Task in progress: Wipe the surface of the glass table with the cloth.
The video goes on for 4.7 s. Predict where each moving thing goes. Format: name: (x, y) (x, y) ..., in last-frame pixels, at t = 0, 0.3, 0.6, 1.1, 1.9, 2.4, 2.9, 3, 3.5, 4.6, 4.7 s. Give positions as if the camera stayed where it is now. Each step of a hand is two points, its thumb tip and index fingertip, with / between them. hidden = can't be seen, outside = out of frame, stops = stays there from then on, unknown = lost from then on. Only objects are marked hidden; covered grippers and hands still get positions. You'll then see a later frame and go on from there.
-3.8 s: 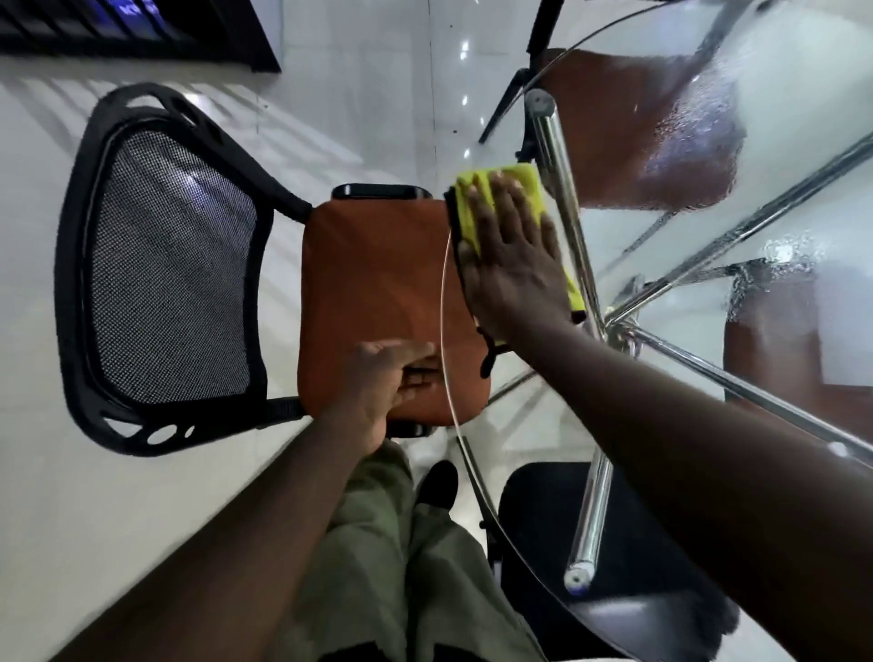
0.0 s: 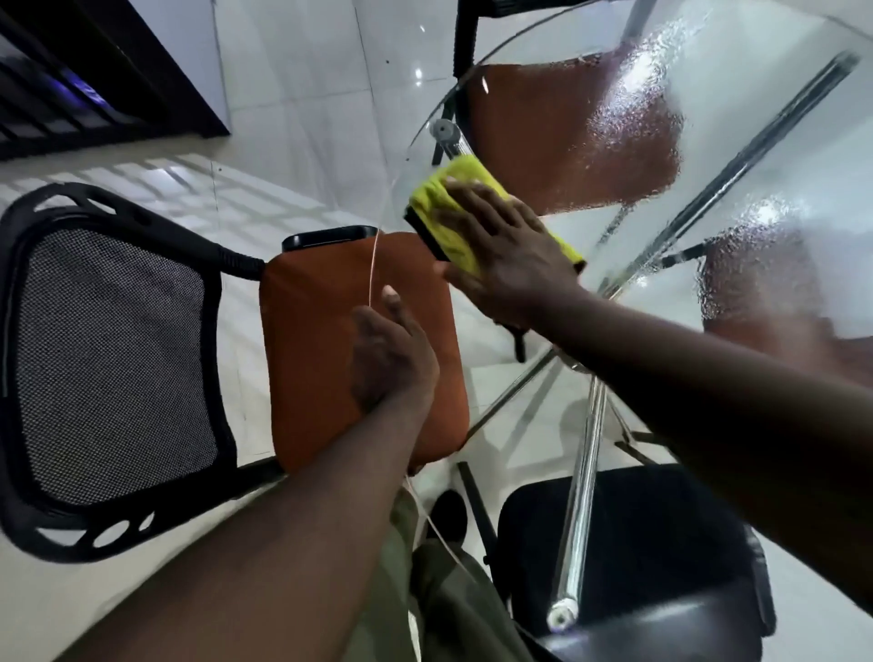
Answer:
yellow cloth with black trim: (488, 232) (581, 323) (590, 309) (602, 353) (680, 349) (760, 327) (764, 336) (715, 356) (821, 411) (515, 292) (453, 296)
right hand: (437, 267)/(439, 211) (571, 351)/(561, 305) (534, 312)/(558, 264) (588, 370)/(590, 319) (677, 347)/(693, 310) (749, 317)/(789, 293) (721, 337)/(771, 309) (682, 350)/(732, 314) (771, 397)/(815, 363) (490, 307)/(498, 257) (432, 325)/(428, 276)

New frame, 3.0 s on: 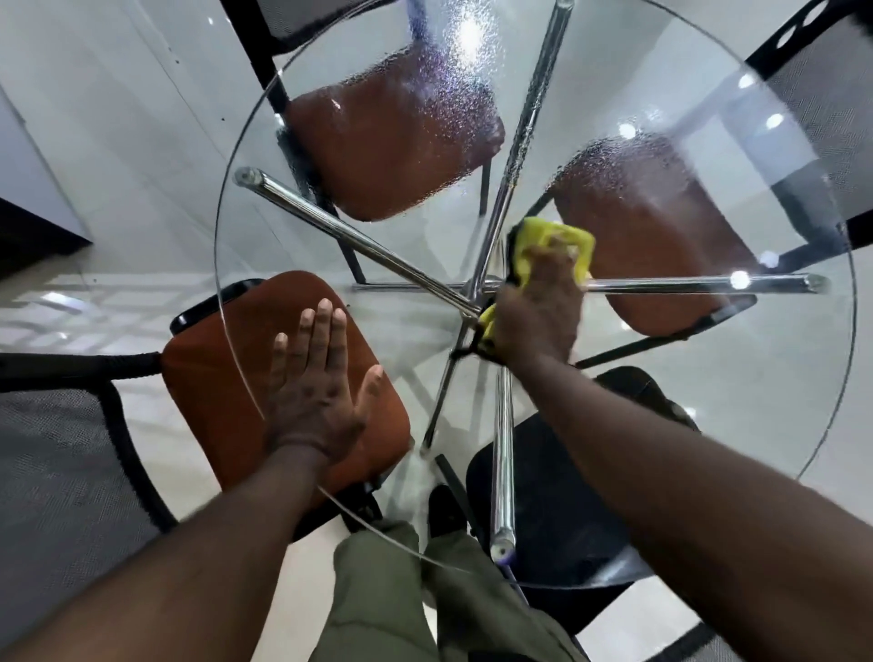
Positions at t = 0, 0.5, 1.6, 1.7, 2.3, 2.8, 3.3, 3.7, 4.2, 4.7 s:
yellow cloth with black trim: (537, 280) (633, 290) (354, 293) (300, 318) (378, 539) outside hidden hidden hidden outside
left hand: (370, 368)/(329, 313) (371, 370)/(328, 313) (259, 380)/(234, 339) (219, 401)/(205, 363) (215, 539)/(230, 514) unknown
right hand: (510, 286)/(536, 241) (593, 295)/(617, 254) (337, 314)/(330, 269) (291, 350)/(274, 309) (370, 559)/(337, 539) unknown

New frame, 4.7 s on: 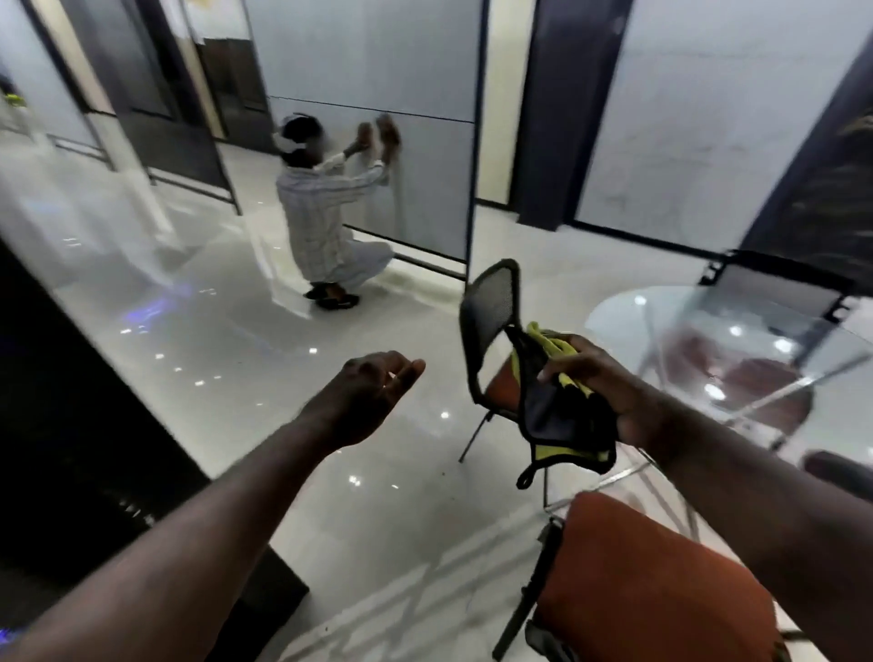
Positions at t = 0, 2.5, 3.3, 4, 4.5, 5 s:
yellow cloth with black trim: (559, 403) (641, 380) (621, 374) (605, 346) (641, 364) (667, 368)
left hand: (426, 359)/(417, 382) (578, 363)/(578, 367) (556, 340)/(563, 350) (560, 336)/(560, 344) (591, 357)/(582, 354) (593, 363)/(586, 355)
right hand: (545, 388)/(537, 359) (630, 370)/(649, 359) (602, 374)/(606, 354) (587, 339)/(592, 325) (623, 357)/(635, 342) (647, 354)/(667, 348)

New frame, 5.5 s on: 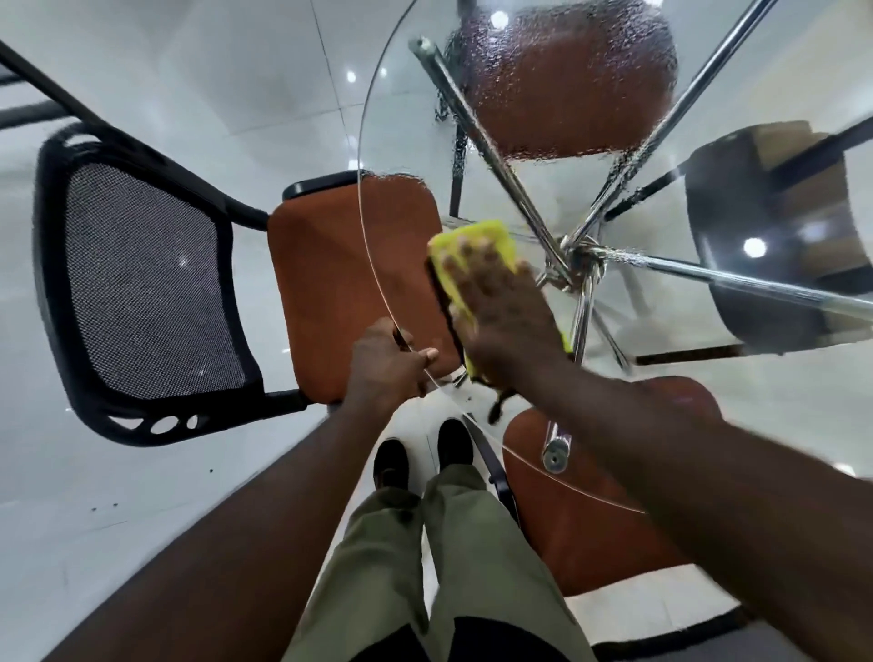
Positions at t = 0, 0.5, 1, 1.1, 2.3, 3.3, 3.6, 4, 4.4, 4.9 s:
yellow cloth with black trim: (488, 300) (561, 306) (614, 290) (639, 255) (655, 217) (711, 250) (691, 351) (597, 274) (703, 213) (677, 255)
left hand: (433, 353)/(407, 340) (472, 339)/(476, 267) (521, 314)/(511, 247) (519, 314)/(510, 248) (517, 315)/(510, 248) (520, 316)/(511, 250) (521, 317)/(514, 248) (518, 315)/(508, 250) stops
right hand: (455, 305)/(451, 251) (545, 310)/(533, 262) (586, 303)/(581, 247) (629, 243)/(640, 191) (610, 218)/(640, 172) (662, 232)/(700, 188) (664, 343)/(684, 295) (567, 274)/(579, 219) (665, 193)/(702, 146) (635, 233)/(670, 188)

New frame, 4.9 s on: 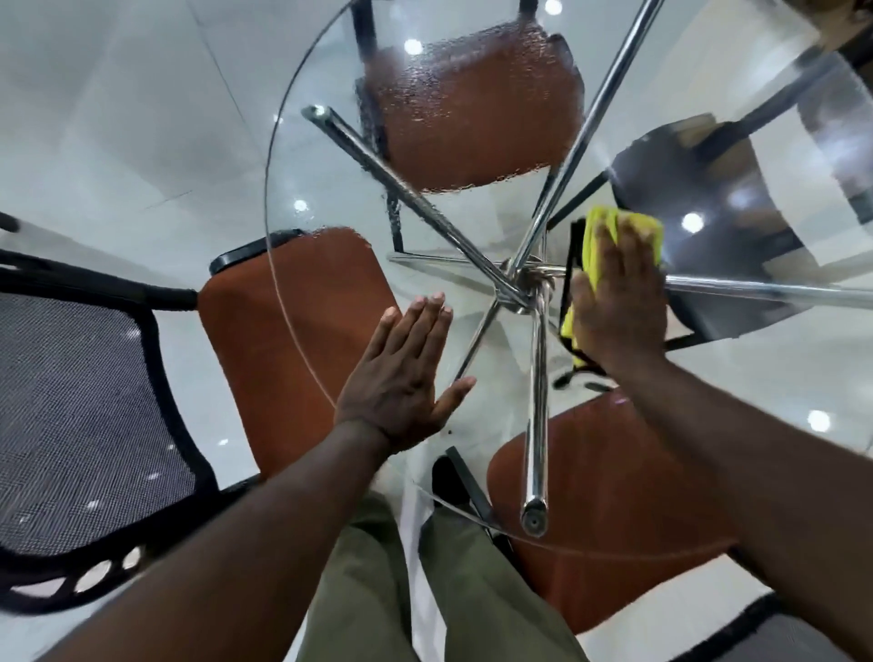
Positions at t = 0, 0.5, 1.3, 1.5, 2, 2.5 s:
yellow cloth with black trim: (611, 284) (494, 296) (334, 354) (311, 313) (464, 492) (531, 470)
left hand: (464, 375)/(439, 308) (310, 410)/(308, 388) (237, 409)/(245, 418) (203, 410)/(219, 419) (283, 422)/(300, 433) (355, 424)/(342, 417)
right hand: (566, 269)/(591, 218) (458, 290)/(473, 236) (306, 400)/(305, 356) (275, 359)/(284, 319) (453, 549)/(437, 515) (503, 467)/(472, 437)

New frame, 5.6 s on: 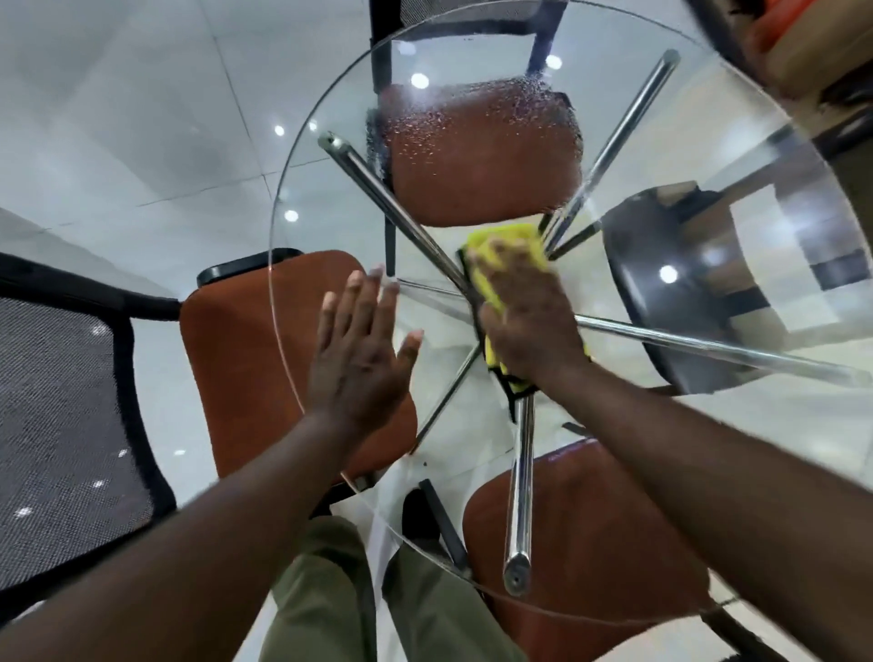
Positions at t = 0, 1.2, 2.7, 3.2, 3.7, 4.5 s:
yellow cloth with black trim: (518, 306) (562, 416) hidden hidden hidden outside
left hand: (414, 334)/(392, 281) (421, 345)/(406, 292) unknown
right hand: (492, 313)/(473, 263) (508, 415)/(540, 372) unknown

